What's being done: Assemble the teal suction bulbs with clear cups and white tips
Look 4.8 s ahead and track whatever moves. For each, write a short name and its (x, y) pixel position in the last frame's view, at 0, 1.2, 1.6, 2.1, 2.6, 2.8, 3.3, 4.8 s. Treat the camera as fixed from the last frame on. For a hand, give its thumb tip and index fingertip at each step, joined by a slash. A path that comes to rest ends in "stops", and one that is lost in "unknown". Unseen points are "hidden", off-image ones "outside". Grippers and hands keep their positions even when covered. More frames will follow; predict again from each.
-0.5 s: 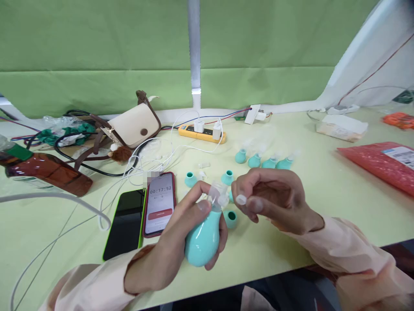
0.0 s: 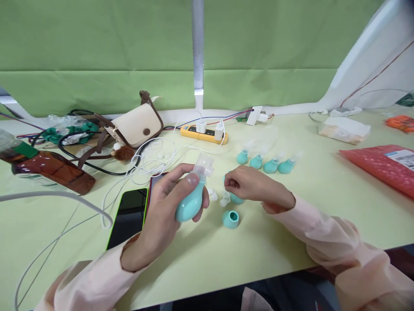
teal suction bulb: (191, 202) (228, 224) (230, 228) (213, 254) (197, 223) (192, 183) (200, 191) (196, 203)
clear plastic cup: (204, 166) hidden (244, 220) (260, 188) (255, 170) (247, 176) hidden hidden
teal suction bulb: (243, 158) (243, 158) (243, 158) (243, 158) (243, 158) (243, 158) (243, 158) (230, 146)
left hand: (198, 175)/(203, 182) (241, 225)/(240, 221) (250, 238)/(241, 237) (244, 271)/(246, 256) (207, 227)/(217, 201) (201, 188)/(199, 177) (197, 192)/(200, 188) (203, 207)/(199, 202)
right hand: (234, 187)/(233, 194) (228, 201)/(251, 216) (230, 201)/(258, 219) (244, 170)/(271, 188) (251, 176)/(253, 173) (254, 181)/(245, 179) (251, 178)/(245, 169) (250, 138)/(252, 137)

